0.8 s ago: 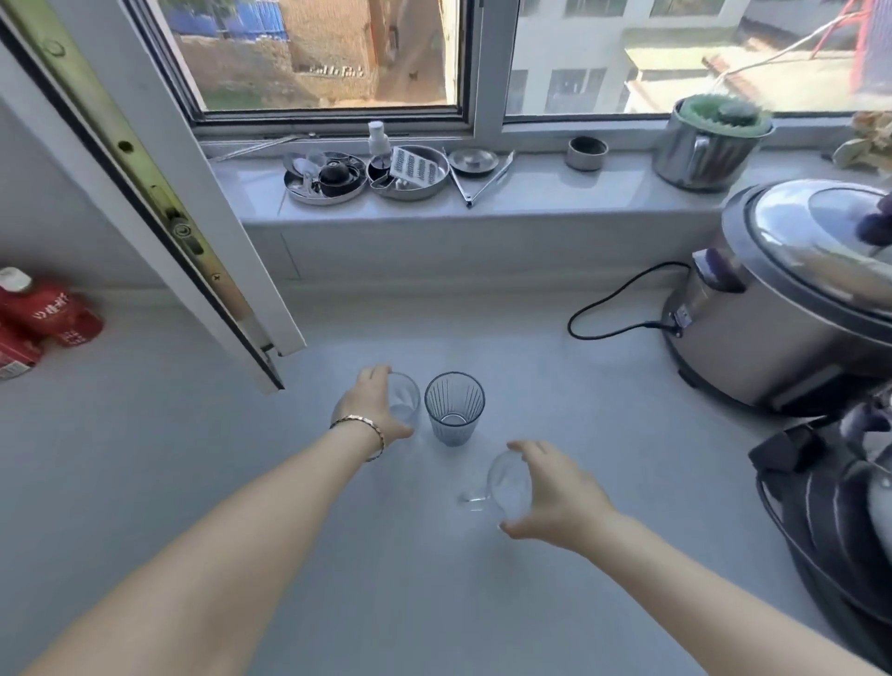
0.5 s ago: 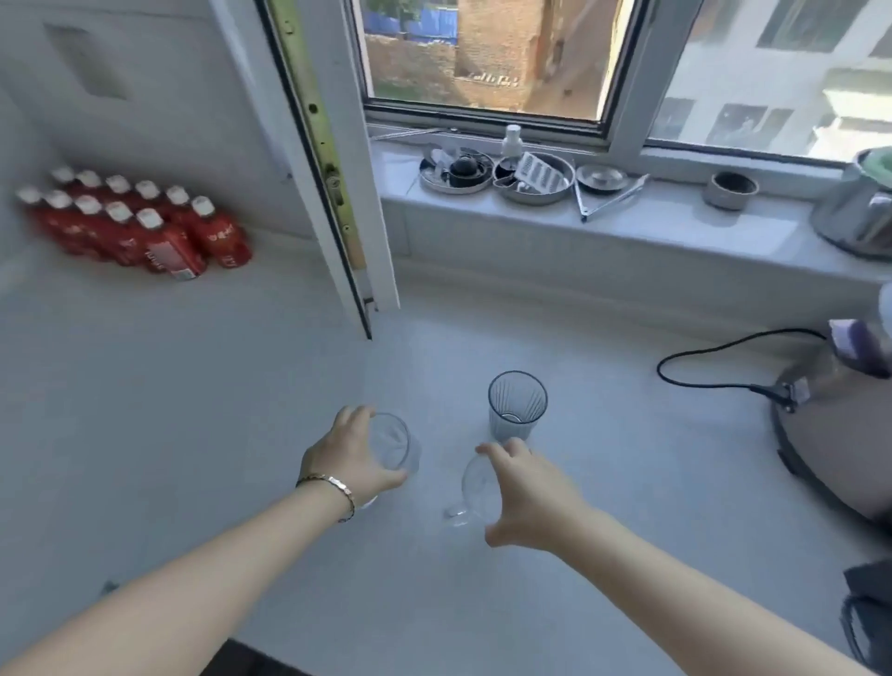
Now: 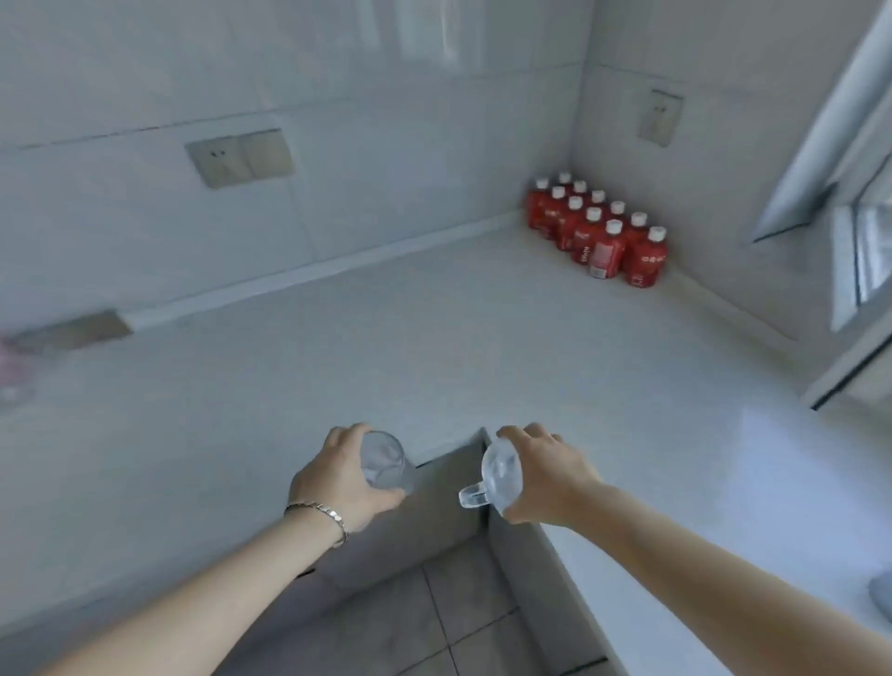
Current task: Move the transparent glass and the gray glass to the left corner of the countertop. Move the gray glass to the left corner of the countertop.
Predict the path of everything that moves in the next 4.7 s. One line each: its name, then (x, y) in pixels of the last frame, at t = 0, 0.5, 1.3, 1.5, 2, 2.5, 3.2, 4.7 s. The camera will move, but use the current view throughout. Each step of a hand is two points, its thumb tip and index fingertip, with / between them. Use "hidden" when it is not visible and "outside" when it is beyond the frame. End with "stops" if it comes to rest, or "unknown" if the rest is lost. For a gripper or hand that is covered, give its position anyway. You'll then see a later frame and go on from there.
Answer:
clear glass mug: (385, 463) outside outside outside outside outside hidden hidden
clear glass mug: (500, 475) (104, 489) outside outside outside outside stops
left hand: (409, 491)/(379, 428) outside outside outside outside outside outside (686, 456)/(680, 463)
right hand: (500, 499)/(494, 427) (86, 526)/(89, 450) outside outside outside outside outside outside

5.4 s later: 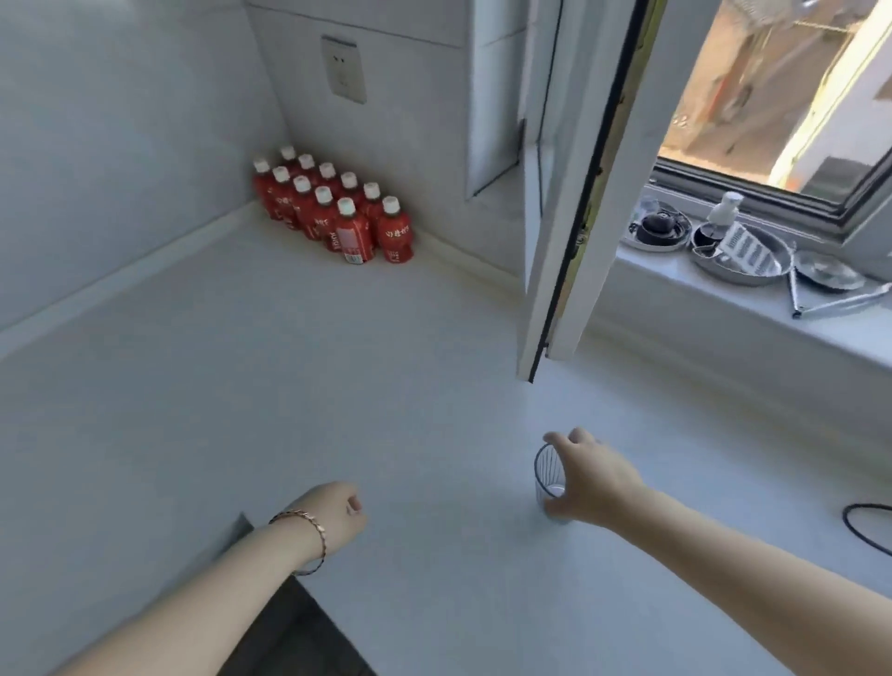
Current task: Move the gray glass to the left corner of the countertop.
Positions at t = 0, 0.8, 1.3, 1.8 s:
gray ribbed glass: (553, 482) outside outside outside
left hand: (360, 506)/(361, 504) outside outside outside
right hand: (544, 499)/(544, 435) outside outside outside

